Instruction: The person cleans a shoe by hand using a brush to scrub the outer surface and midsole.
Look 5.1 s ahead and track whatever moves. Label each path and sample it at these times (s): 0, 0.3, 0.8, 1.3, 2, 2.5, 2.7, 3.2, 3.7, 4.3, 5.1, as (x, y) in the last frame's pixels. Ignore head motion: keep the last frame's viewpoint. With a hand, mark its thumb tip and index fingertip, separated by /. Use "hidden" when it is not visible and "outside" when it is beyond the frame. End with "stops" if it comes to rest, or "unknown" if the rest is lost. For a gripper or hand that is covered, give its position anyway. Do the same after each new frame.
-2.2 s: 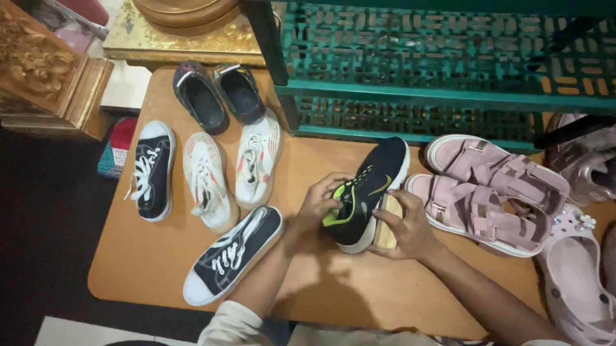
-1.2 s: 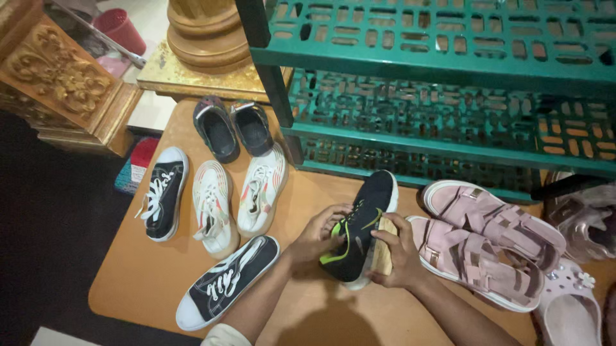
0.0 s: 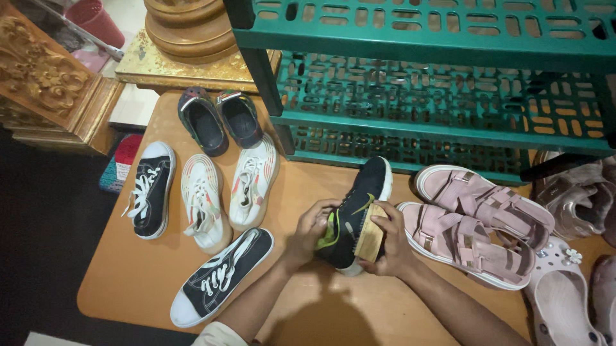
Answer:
black sneaker with lime green swoosh: (356, 213) (357, 214) (360, 213) (359, 213) (362, 213) (362, 207) (366, 205) (363, 204) (363, 205) (366, 201) (368, 203)
wooden shoe brush: (371, 233) (373, 229) (373, 230) (374, 231) (381, 222) (365, 234) (387, 217) (385, 210) (394, 205) (391, 205) (389, 212)
left hand: (327, 220)/(340, 204) (334, 258)/(331, 236) (341, 245)/(329, 241) (338, 241)/(325, 239) (338, 238)/(324, 240) (321, 214)/(321, 208) (342, 231)/(330, 210) (334, 228)/(325, 208) (338, 230)/(328, 213) (347, 238)/(350, 226) (353, 247)/(351, 240)
right hand: (355, 259)/(375, 217) (356, 252)/(384, 213) (355, 252)/(379, 215) (355, 258)/(379, 217) (358, 242)/(386, 210) (351, 259)/(369, 223) (365, 237)/(386, 208) (366, 229)/(389, 194) (377, 229)/(400, 189) (378, 229)/(400, 191) (381, 236)/(399, 199)

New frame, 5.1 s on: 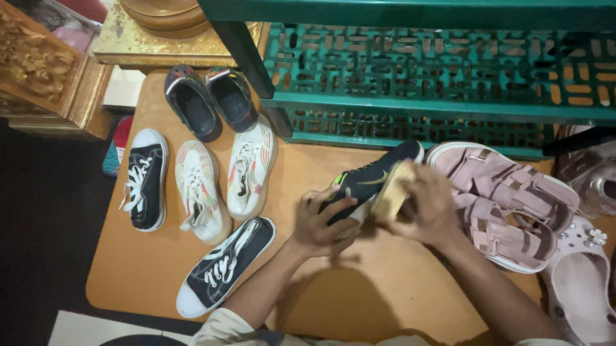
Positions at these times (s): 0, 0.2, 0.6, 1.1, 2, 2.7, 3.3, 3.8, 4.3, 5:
wooden shoe brush: (394, 192) (415, 173) (423, 167) (403, 185) (389, 198) (393, 198) (415, 178) (417, 175) (398, 194) (415, 177)
right hand: (385, 218)/(405, 178) (394, 193)/(430, 157) (399, 188)/(439, 158) (385, 215)/(417, 173) (383, 223)/(400, 182) (378, 228)/(401, 183) (399, 196)/(431, 161) (400, 196)/(433, 157) (383, 221)/(411, 177) (396, 197)/(431, 157)

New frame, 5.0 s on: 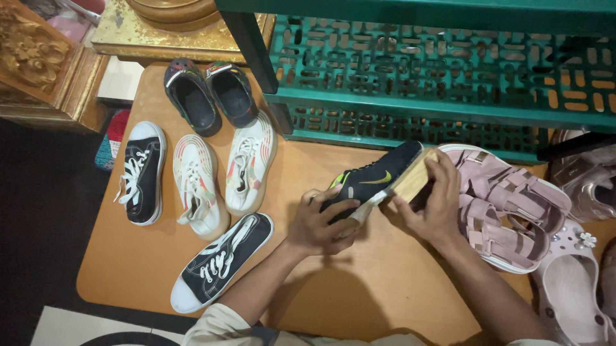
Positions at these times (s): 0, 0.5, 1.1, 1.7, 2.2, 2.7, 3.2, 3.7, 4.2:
wooden shoe brush: (415, 177) (400, 190) (409, 181) (397, 190) (389, 196) (394, 189) (400, 185) (406, 180) (400, 183)
right hand: (396, 197)/(431, 157) (383, 217)/(414, 174) (390, 202)/(425, 160) (381, 216)/(411, 174) (375, 220)/(399, 178) (380, 215)/(406, 171) (382, 212)/(413, 169) (385, 203)/(420, 160) (382, 208)/(414, 165)

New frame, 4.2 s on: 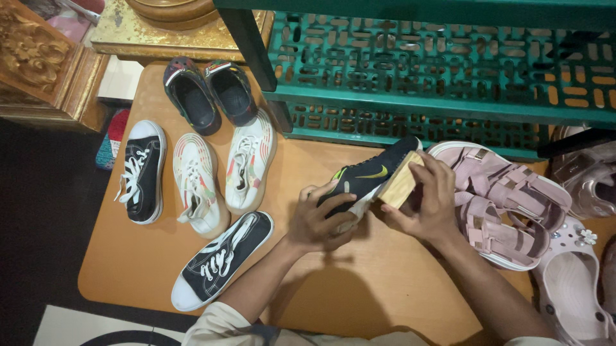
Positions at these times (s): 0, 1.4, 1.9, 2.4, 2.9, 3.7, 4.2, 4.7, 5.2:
wooden shoe brush: (400, 181) (393, 186) (393, 187) (387, 193) (406, 179) (392, 191) (406, 179) (404, 180) (393, 191)
right hand: (382, 206)/(414, 163) (378, 214)/(403, 168) (379, 213)/(404, 170) (377, 219)/(396, 176) (387, 203)/(418, 164) (376, 218)/(398, 172) (387, 203)/(419, 163) (386, 205)/(417, 162) (377, 218)/(401, 174)

